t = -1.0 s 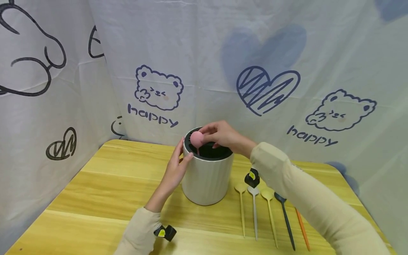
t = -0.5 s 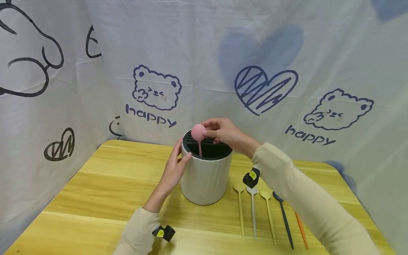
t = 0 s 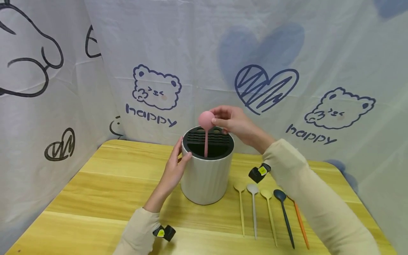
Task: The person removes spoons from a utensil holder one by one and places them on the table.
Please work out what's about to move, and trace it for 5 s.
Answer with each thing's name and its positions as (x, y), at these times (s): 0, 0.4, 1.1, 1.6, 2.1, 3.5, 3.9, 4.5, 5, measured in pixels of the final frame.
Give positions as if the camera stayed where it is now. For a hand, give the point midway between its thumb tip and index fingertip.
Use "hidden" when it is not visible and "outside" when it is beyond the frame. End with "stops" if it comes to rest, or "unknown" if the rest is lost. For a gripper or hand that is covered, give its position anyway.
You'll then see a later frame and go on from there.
pink plastic spoon: (206, 135) (211, 128) (216, 122) (229, 123) (232, 136) (246, 180) (254, 187) (273, 189) (286, 191)
right hand: (208, 119) (216, 109) (222, 101) (231, 101) (235, 113) (245, 151) (250, 156) (268, 161) (281, 163)

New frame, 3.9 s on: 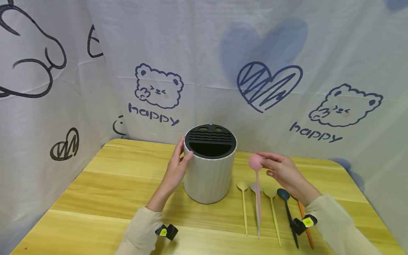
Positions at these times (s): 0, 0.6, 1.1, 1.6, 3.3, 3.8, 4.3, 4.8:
pink plastic spoon: (258, 186) (277, 188) (290, 190) (304, 197) (315, 213) stops
right hand: (253, 155) (271, 159) (284, 162) (295, 167) (304, 187) (306, 189) unknown

